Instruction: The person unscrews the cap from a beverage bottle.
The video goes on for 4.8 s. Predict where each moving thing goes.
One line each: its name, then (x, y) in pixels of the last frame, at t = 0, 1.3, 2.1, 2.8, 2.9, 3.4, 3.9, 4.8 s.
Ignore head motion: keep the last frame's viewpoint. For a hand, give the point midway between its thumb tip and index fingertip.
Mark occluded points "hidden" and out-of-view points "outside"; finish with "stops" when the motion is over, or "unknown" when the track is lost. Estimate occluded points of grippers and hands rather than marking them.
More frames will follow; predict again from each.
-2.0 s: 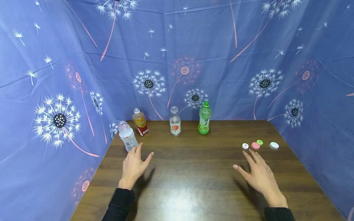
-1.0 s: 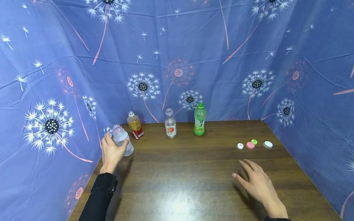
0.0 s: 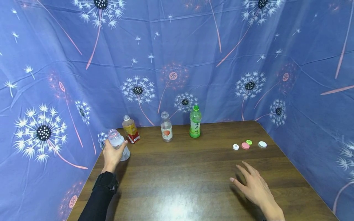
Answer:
clear wide-mouth plastic bottle: (119, 145) (157, 149) (184, 166) (191, 175) (190, 176) (190, 178) stops
left hand: (117, 142) (160, 146) (189, 162) (196, 172) (196, 172) (197, 177) stops
right hand: (236, 174) (234, 174) (232, 175) (231, 173) (230, 172) (240, 154) (239, 147) (246, 146)

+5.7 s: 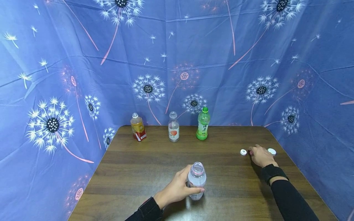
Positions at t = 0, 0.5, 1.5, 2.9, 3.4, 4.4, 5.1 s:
pink bottle cap: (251, 151) (247, 148) (237, 141) (200, 160) (201, 166) stops
right hand: (256, 157) (257, 153) (237, 141) (198, 167) (198, 172) (194, 168) (200, 176)

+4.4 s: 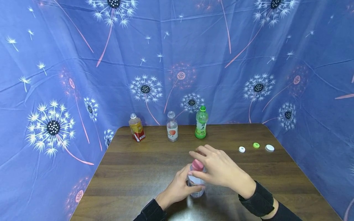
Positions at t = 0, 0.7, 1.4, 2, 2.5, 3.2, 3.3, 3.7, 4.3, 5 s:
right hand: (191, 166) (197, 174) (195, 173) (201, 175) (199, 176) (196, 174) (196, 174) (195, 174) (202, 176) (198, 175)

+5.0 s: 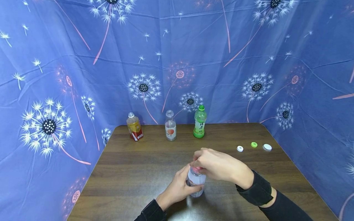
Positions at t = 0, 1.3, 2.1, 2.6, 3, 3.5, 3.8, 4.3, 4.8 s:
clear wide-mouth plastic bottle: (196, 180) (196, 182) (155, 156) (137, 152) (119, 149) (115, 147) stops
pink bottle cap: (197, 168) (195, 164) (148, 140) (128, 137) (110, 134) (106, 133) stops
left hand: (203, 177) (202, 176) (155, 151) (134, 147) (118, 144) (113, 142) (112, 141) (111, 141) (105, 140)
right hand: (197, 174) (196, 166) (221, 157) (235, 160) (243, 164) (247, 167) (247, 168) (247, 170) (247, 171)

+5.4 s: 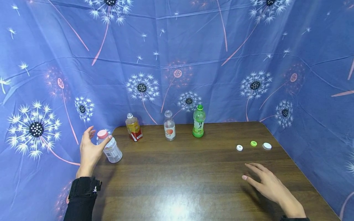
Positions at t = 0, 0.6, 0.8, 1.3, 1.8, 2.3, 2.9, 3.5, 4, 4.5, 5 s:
bottle with yellow and red label: (134, 127) (134, 127) (134, 127) (134, 127) (135, 127) (134, 127) (134, 128) (140, 125) (149, 128) (164, 146) (176, 157)
left hand: (99, 133) (118, 121) (124, 118) (130, 117) (129, 119) (132, 120) (132, 121) (138, 118) (150, 122) (168, 140) (180, 151)
right hand: (247, 172) (248, 175) (248, 175) (248, 177) (247, 179) (245, 181) (243, 181) (241, 179) (240, 178) (241, 175) (237, 173)

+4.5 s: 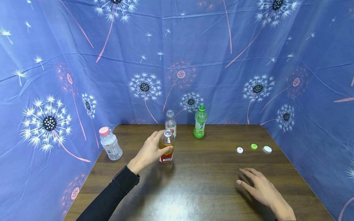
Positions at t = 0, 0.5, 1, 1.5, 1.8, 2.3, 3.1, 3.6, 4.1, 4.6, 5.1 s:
bottle with yellow and red label: (166, 146) (178, 158) (189, 175) (191, 179) stops
small white bottle cap: (240, 150) (240, 150) (240, 150) (240, 150) (240, 150) (240, 150) (238, 151) (238, 151) (238, 147) (228, 143) (210, 151)
left hand: (170, 140) (182, 151) (194, 169) (197, 175) stops
right hand: (241, 177) (238, 175) (235, 169) (235, 165) (237, 158) (236, 150) (239, 152) (242, 155) (239, 147) (228, 143) (209, 152)

